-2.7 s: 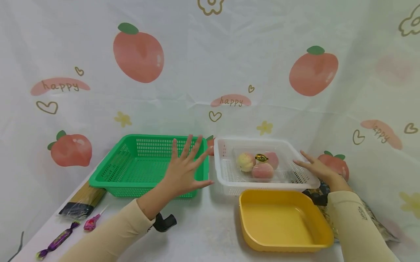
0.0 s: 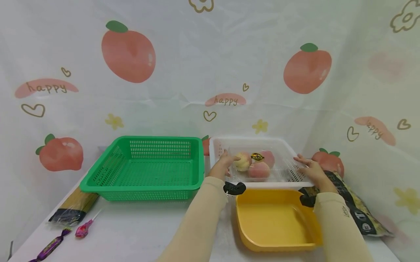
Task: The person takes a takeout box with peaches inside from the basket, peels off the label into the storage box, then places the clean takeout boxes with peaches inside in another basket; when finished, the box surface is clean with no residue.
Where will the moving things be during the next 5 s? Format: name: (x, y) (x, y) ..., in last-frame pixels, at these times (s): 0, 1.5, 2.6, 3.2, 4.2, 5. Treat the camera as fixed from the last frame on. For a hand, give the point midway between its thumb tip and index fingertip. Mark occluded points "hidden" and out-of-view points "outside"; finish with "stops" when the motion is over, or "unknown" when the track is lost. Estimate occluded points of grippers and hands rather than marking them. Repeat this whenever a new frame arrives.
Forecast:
clear plastic box of peaches: (257, 163) (261, 163) (263, 153) (254, 152) (233, 184) (201, 225)
round black and gold label sticker: (257, 156) (263, 156) (262, 144) (251, 144) (229, 174) (202, 215)
left hand: (231, 154) (236, 152) (231, 144) (216, 147) (184, 176) (153, 214)

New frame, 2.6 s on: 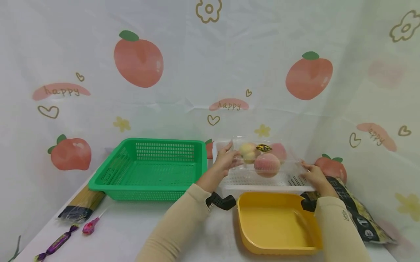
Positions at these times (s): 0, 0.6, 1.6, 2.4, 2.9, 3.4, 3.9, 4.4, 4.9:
clear plastic box of peaches: (264, 157) (255, 155) (235, 185) (203, 224) (197, 236) stops
round black and gold label sticker: (264, 148) (253, 147) (231, 176) (204, 215) (196, 231) stops
left hand: (234, 147) (219, 150) (187, 176) (157, 212) (150, 230) unknown
right hand: (301, 169) (300, 170) (298, 169) (298, 169) (298, 169) (298, 169) (298, 169) (293, 165) (266, 168)

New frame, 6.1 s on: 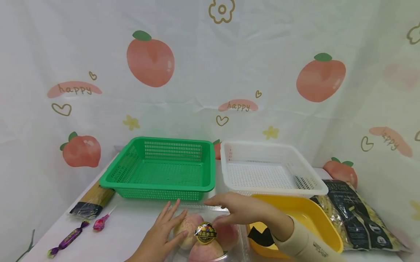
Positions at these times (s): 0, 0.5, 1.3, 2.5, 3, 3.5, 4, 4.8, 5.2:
round black and gold label sticker: (206, 233) (206, 233) (206, 233) (206, 233) (205, 234) (206, 234) (203, 227) (231, 209) (251, 205)
right hand: (206, 216) (203, 223) (192, 223) (204, 227) (203, 227) (205, 229) (204, 224) (233, 206) (253, 203)

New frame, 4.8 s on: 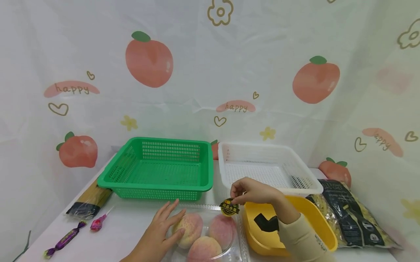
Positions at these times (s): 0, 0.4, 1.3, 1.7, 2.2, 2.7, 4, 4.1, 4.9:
round black and gold label sticker: (229, 207) (248, 203) (267, 217) (268, 222) (268, 226) stops
right hand: (231, 205) (250, 202) (268, 213) (268, 219) (269, 223) (267, 218) (219, 165) (216, 162) (207, 140)

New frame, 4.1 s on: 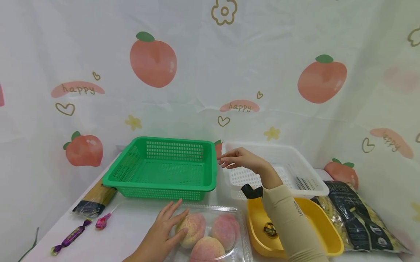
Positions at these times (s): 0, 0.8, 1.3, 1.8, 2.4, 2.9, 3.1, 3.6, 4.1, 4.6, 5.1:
clear plastic box of peaches: (207, 236) (207, 236) (207, 236) (207, 236) (206, 239) (196, 245) (187, 245) (153, 238) (145, 210) (156, 167) (164, 151)
right hand: (219, 162) (211, 140) (208, 147) (209, 152) stops

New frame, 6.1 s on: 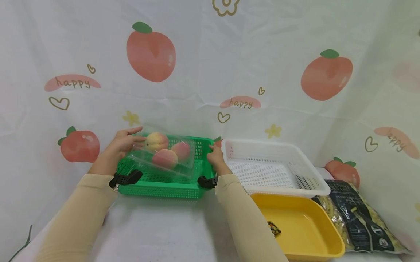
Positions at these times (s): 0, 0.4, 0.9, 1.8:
clear plastic box of peaches: (167, 151) (170, 154) (175, 156) (179, 161)
left hand: (140, 132) (148, 134) (151, 138) (151, 152)

